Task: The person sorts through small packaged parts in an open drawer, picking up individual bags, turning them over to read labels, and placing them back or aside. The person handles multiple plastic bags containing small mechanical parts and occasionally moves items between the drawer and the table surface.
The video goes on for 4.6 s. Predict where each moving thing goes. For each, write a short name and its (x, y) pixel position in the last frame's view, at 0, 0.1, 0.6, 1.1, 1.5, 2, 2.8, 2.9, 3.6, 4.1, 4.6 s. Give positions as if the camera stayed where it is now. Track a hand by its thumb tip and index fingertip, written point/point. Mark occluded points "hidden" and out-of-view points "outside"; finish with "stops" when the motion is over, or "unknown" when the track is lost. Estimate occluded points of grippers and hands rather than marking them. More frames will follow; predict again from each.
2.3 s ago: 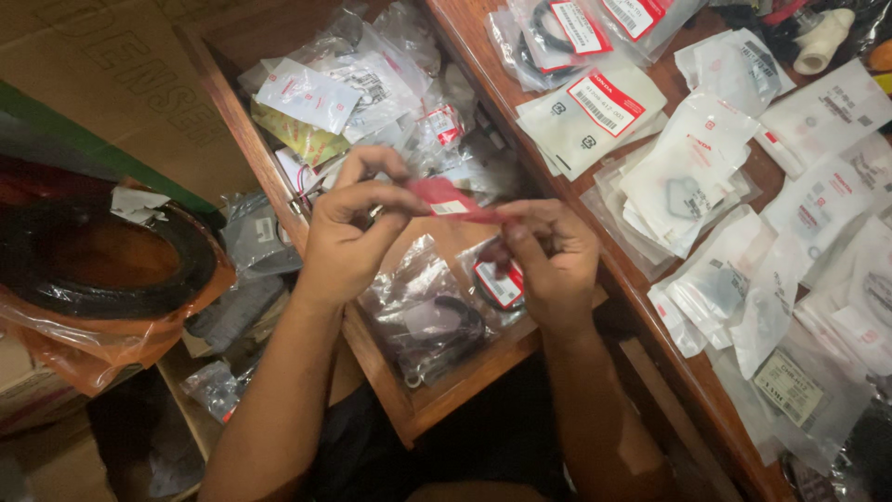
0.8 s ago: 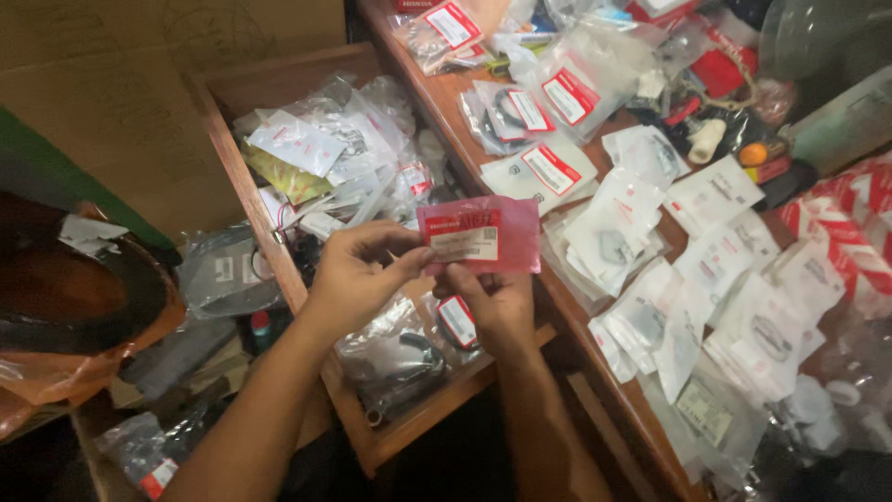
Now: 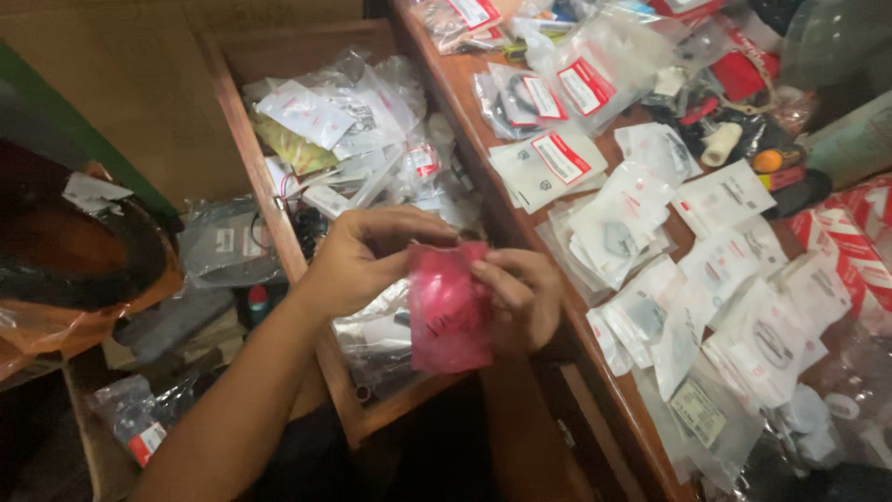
pink-red plastic parts bag: (450, 307) (457, 310) (465, 272) (503, 313) (493, 310) (476, 304) (477, 309) (479, 309) (482, 310) (483, 308) (496, 306)
left hand: (427, 253)/(447, 235) (422, 247)/(450, 224) (457, 253)/(456, 217) (493, 285)/(500, 254) (480, 294)/(484, 262) (470, 292)/(471, 261) (465, 284)/(464, 253) (464, 285)/(463, 254) (466, 290)/(464, 264) (465, 298)/(475, 276) (476, 319)/(477, 283)
right hand: (473, 269)/(485, 260) (479, 272)/(495, 272) (534, 262)/(515, 237) (555, 290)/(547, 278) (551, 300)/(540, 289) (527, 305)/(519, 294) (518, 313)/(504, 291) (519, 310)/(505, 290) (516, 314)/(505, 302) (517, 310)/(509, 303) (515, 302)/(517, 291)

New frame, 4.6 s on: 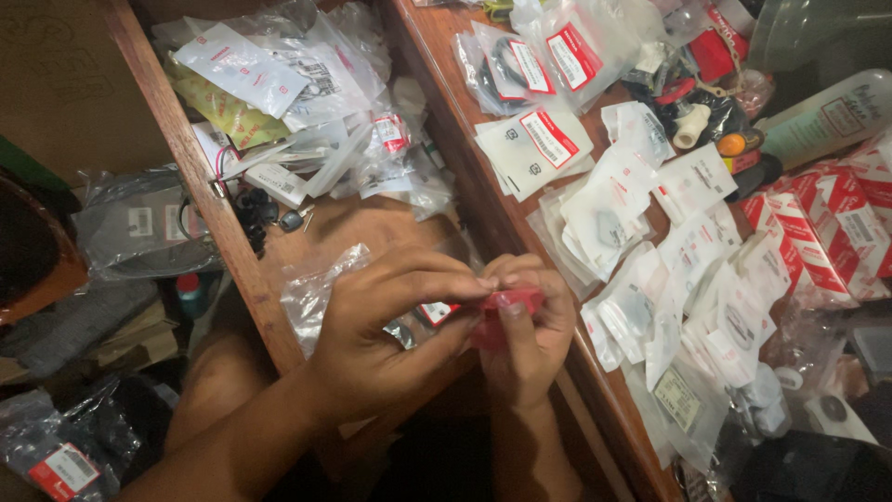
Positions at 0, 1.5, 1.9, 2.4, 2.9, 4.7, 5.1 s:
pink-red plastic parts bag: (502, 315) (440, 277) (388, 299) (245, 120) stops
left hand: (471, 324)/(476, 287) (511, 406)/(537, 349) (336, 303)/(337, 263) (383, 183)/(392, 172) (400, 169)/(403, 159) unknown
right hand: (507, 300)/(507, 286) (442, 263)/(435, 252) (386, 294)/(383, 266) (365, 310)/(369, 267) (368, 302)/(368, 267) (364, 316)/(367, 284) (366, 311)/(367, 277)

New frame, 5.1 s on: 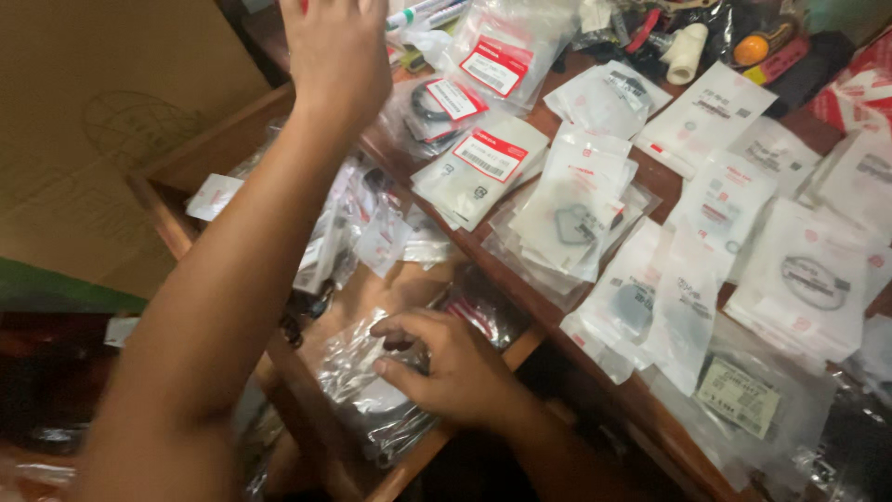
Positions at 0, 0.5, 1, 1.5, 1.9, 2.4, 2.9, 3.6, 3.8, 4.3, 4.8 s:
bunch of white and clear parts packets: (220, 195) (220, 195) (220, 195) (220, 195) (220, 195) (239, 203) (247, 176) (229, 183) (229, 204) (229, 204) (250, 162)
left hand: (367, 36)/(376, 6) (666, 442)/(639, 380) (587, 434)/(596, 373) (351, 253)/(314, 215) (362, 224)/(357, 198) (297, 194)/(270, 183) (259, 179)/(220, 165) (255, 189)/(225, 171) (299, 191)/(243, 154) (341, 190)/(337, 188) (260, 165)/(267, 161)
right hand: (383, 371)/(382, 338) (386, 349)/(382, 314) (397, 344)/(397, 317) (391, 353)/(390, 323) (387, 358)/(386, 324) (387, 354)/(386, 320) (380, 373)/(380, 338) stops

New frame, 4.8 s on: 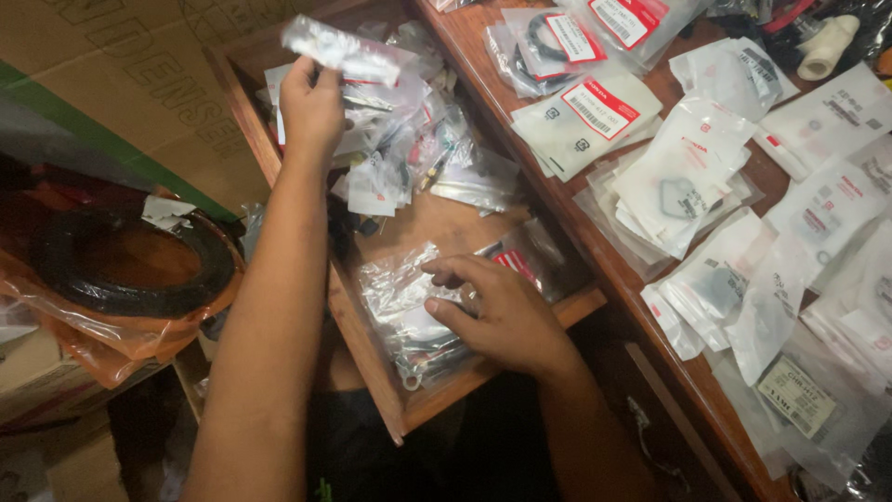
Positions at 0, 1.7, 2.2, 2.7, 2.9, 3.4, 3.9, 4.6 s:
clear bag with red label and dark ring: (516, 265) (494, 250) (493, 250) (491, 250) (489, 250) (483, 253) (483, 255) (453, 229)
small white barcode packet: hidden hidden hidden (285, 79) (285, 79) (289, 76) (291, 73) (292, 44)
bunch of white and clear parts packets: (348, 59) hidden (308, 16) (366, 57) (379, 90) stops
right hand: (428, 308)/(428, 268) (489, 256)/(486, 244) (486, 256)/(480, 245) (485, 257)/(480, 247) (484, 257)/(479, 249) (477, 265)/(470, 254) (477, 265)/(472, 251) (439, 242)/(427, 225)

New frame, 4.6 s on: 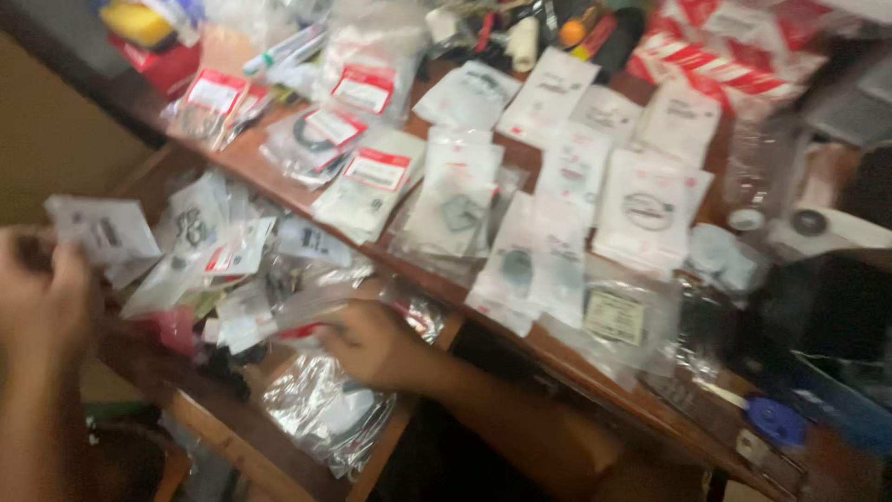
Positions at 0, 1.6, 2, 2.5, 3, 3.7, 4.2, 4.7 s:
clear bag with red label and dark ring: (318, 318) (398, 323) stops
small white barcode packet: (105, 230) (296, 342) (305, 378) (324, 305) (336, 322) (331, 130) (534, 92) (547, 95)
left hand: (71, 249)/(60, 247) (257, 363)/(256, 361) (264, 366)/(265, 365) (326, 336)/(321, 321) (321, 336)/(327, 325) (300, 182)/(297, 186) (496, 81)/(496, 78) (502, 62)/(497, 63)
right hand: (318, 331)/(303, 322) outside (331, 355)/(325, 330) (368, 306)/(366, 295) (371, 313)/(365, 307) (340, 341)/(335, 316) (337, 362)/(337, 342) (334, 381)/(326, 350)

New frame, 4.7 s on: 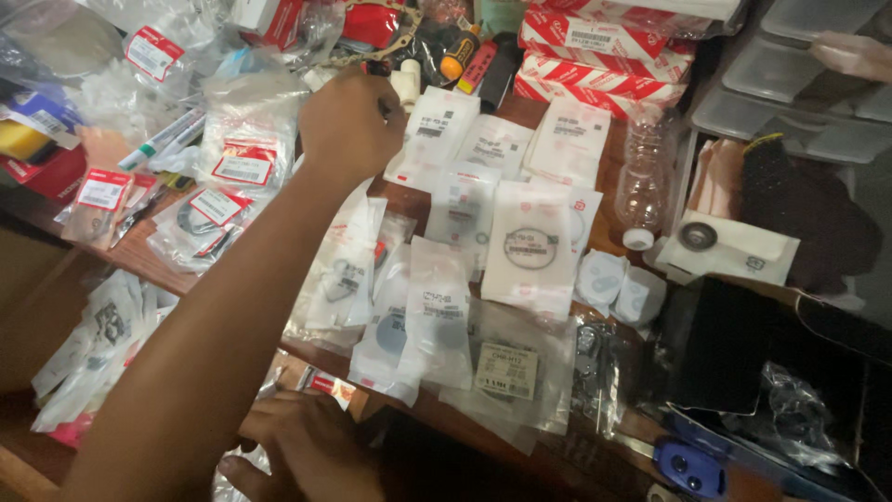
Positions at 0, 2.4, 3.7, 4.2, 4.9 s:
small translucent packet with black print: hidden hidden hidden (230, 357) (254, 347)
left hand: (392, 106)/(390, 107) (211, 268)/(208, 244) (206, 340)/(205, 332) (196, 405)/(203, 385) (217, 403)/(184, 379)
right hand: (239, 475)/(229, 442) (327, 393)/(332, 413) (265, 479)/(270, 453) (245, 377)/(236, 370) (261, 357)/(259, 351)

